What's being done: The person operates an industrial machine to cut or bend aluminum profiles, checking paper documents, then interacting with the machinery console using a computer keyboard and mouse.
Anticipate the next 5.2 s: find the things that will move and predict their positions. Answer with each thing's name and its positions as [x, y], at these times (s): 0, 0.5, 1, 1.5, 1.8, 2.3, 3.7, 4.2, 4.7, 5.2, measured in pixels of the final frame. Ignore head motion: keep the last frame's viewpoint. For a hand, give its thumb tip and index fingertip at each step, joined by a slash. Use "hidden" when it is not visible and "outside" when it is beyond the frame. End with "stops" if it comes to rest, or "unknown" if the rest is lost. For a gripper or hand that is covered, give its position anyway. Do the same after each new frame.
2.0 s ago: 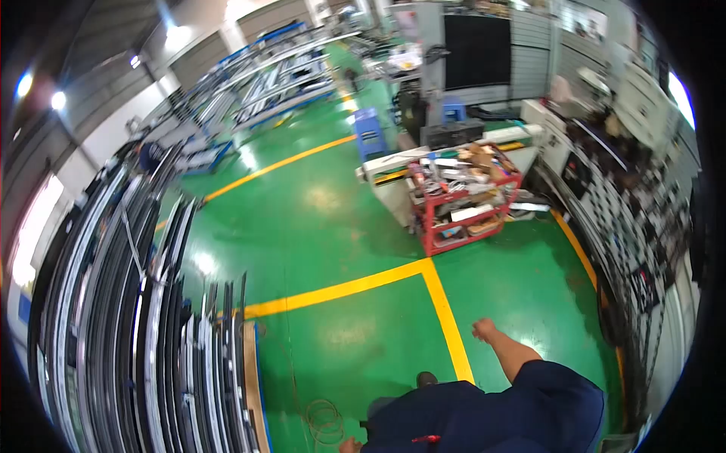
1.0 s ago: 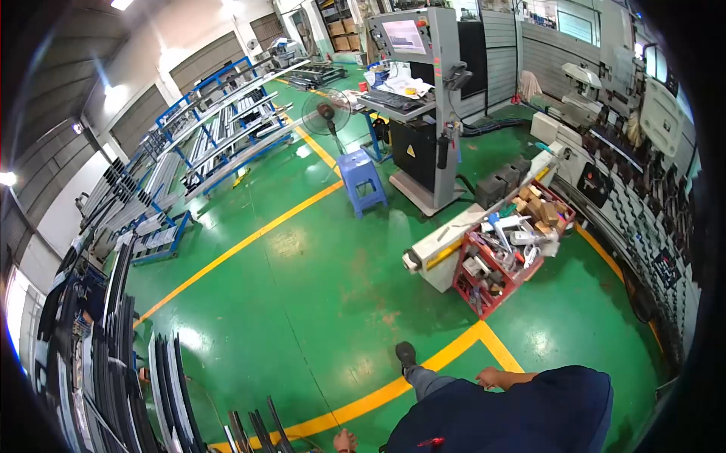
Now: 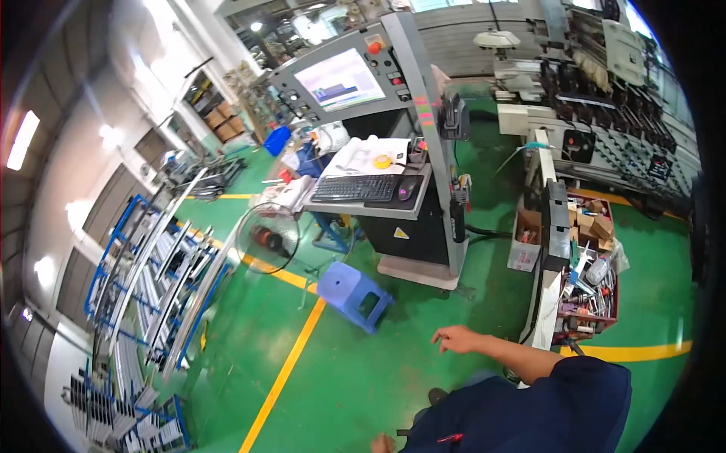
stapled paper drawings: [370, 159] [370, 159] [370, 159] [365, 159] [348, 151] [340, 150] [357, 163] [367, 167] stops
left hand: [383, 426]/[389, 427] [339, 249]/[335, 244] [348, 161]/[340, 152] [347, 161]/[344, 155] [325, 160]/[320, 151] [314, 161]/[323, 161] [318, 154]/[327, 155] [339, 153]/[346, 155] [326, 155]/[335, 155] [329, 154]/[338, 157]
right hand: [442, 342]/[434, 340] [411, 231]/[409, 226] [392, 177]/[396, 169] [371, 167]/[376, 151] [376, 162]/[384, 150] [338, 127]/[341, 128] [384, 157]/[387, 158] [382, 162]/[389, 161] [384, 168]/[385, 172] [381, 164]/[384, 166]

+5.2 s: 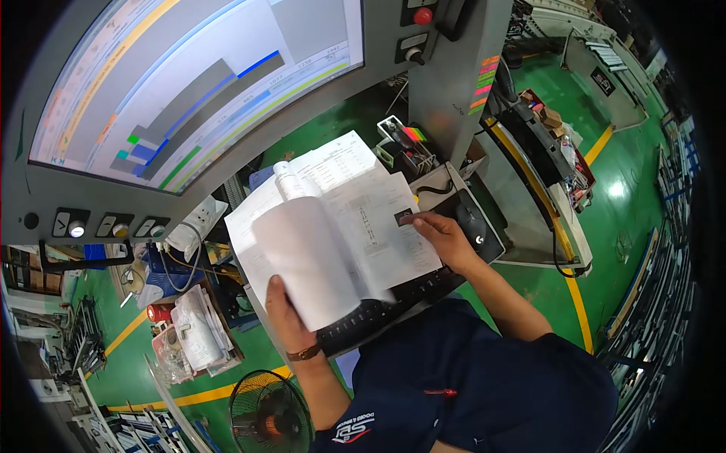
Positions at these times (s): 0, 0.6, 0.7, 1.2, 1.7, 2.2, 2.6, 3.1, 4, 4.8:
stapled paper drawings: [346, 247] [322, 260] [322, 259] [317, 251] [296, 267] [274, 291] [354, 200] [350, 208] [364, 201] [364, 201]
yellow tape measure: [410, 199] [410, 199] [410, 199] [410, 199] [410, 199] [391, 211] [449, 180] [386, 210] [372, 224] [372, 224]
left hand: [270, 280]/[283, 266] [227, 312]/[236, 294] [226, 311]/[235, 294] [231, 304]/[220, 298] [248, 321]/[219, 303] [253, 322]/[225, 282] [304, 237]/[277, 206] [316, 236]/[282, 214] [309, 261]/[278, 244] [475, 296]/[476, 278]
right hand: [415, 222]/[404, 217] [412, 231]/[412, 229] [412, 228]/[412, 220] [402, 231]/[396, 219] [374, 240]/[359, 231] [389, 226]/[383, 199] [438, 178]/[439, 164] [383, 227]/[378, 195] [468, 225]/[482, 199] [486, 228]/[496, 206]

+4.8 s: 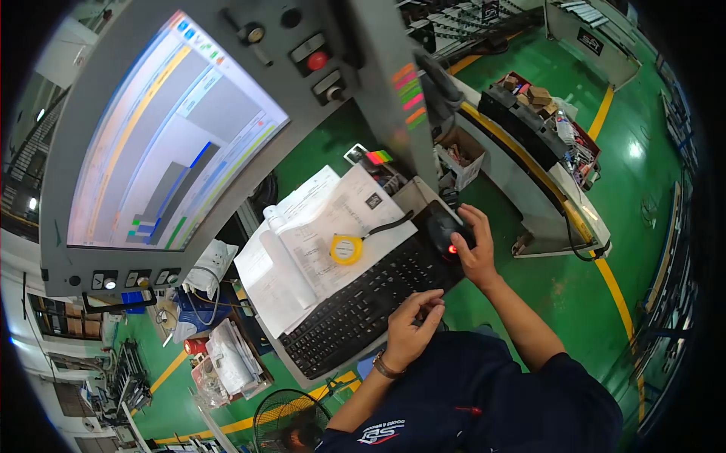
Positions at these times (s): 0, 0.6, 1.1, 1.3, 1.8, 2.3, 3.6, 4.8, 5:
left hand: [442, 308]/[441, 290] [595, 323]/[596, 310] [643, 308]/[643, 302] [663, 284]/[661, 280] [680, 241]/[677, 239] [675, 175]/[671, 172] [568, 28]/[563, 29] outside outside/[421, 5]
right hand: [455, 237]/[463, 212] [598, 328]/[600, 318] [634, 319]/[631, 317] [601, 351]/[597, 352] [630, 326]/[624, 327] [671, 232]/[669, 234] [567, 35]/[566, 36] outside outside

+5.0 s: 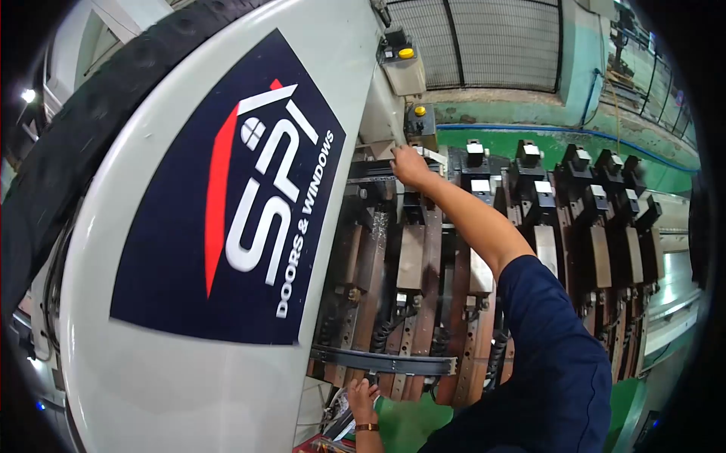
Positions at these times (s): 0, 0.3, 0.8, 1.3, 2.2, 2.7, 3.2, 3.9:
short dark aluminum profile: [388, 168] [390, 168] [404, 168] [421, 336] [416, 382] [426, 394] stops
short dark aluminum profile: [383, 362] [383, 362] [392, 366] [425, 391] [429, 378] stops
left hand: [362, 380]/[357, 379] [359, 369]/[357, 367] [371, 366]/[371, 368] [433, 395]/[432, 395] [368, 423]/[373, 417] [263, 404]/[261, 409] [261, 401]/[260, 405] [272, 391]/[272, 390]
right hand: [391, 163]/[395, 157] [388, 166]/[389, 164] [432, 160]/[435, 156] [494, 341]/[499, 335] [450, 380]/[450, 367] outside outside outside

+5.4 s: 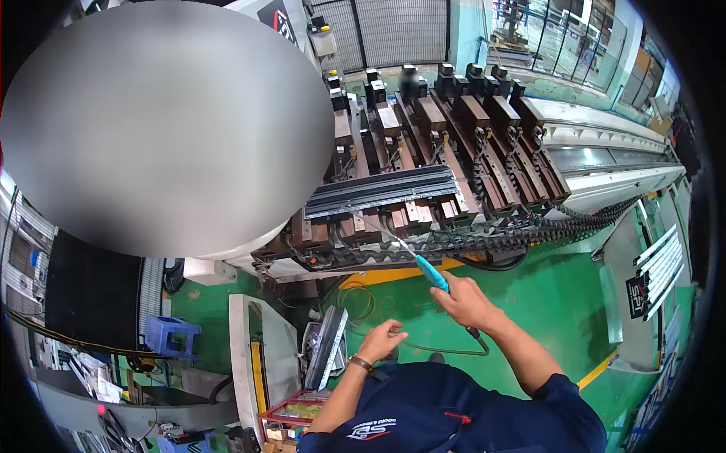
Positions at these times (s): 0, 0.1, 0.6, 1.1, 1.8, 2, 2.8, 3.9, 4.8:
air blow gun with teal handle: [431, 274] [422, 272] [478, 269] [495, 266] [489, 262] [457, 271] [335, 341] [220, 345] hidden
left hand: [407, 335]/[400, 327] [404, 333]/[397, 326] [397, 321]/[391, 313] [393, 325]/[387, 318] [393, 327]/[387, 320] [390, 328]/[383, 322] [406, 342]/[403, 334] [277, 347]/[267, 359] [385, 202]/[386, 209]
right hand: [434, 290]/[440, 285] [429, 290]/[436, 285] [477, 295]/[483, 287] [491, 291]/[496, 288] [483, 284]/[486, 285] [462, 290]/[465, 289] [364, 341]/[362, 325] [367, 246]/[374, 240] [370, 184]/[372, 182]

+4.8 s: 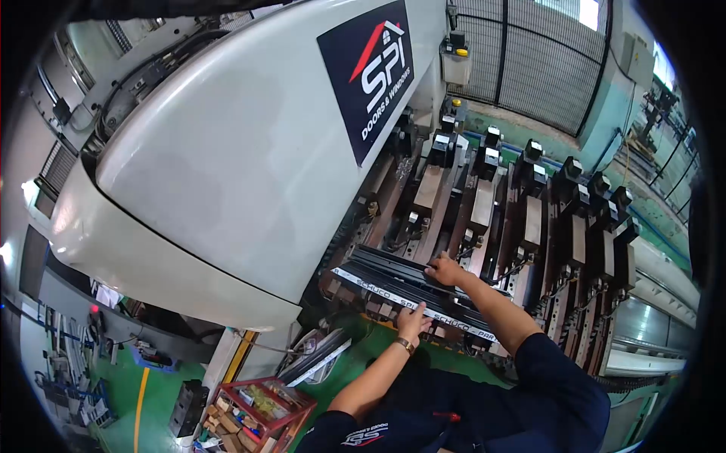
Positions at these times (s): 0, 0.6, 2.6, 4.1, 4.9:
left hand: [424, 302]/[422, 306] [414, 329]/[416, 328] outside unknown
right hand: [423, 271]/[428, 266] [418, 308]/[424, 277] outside unknown

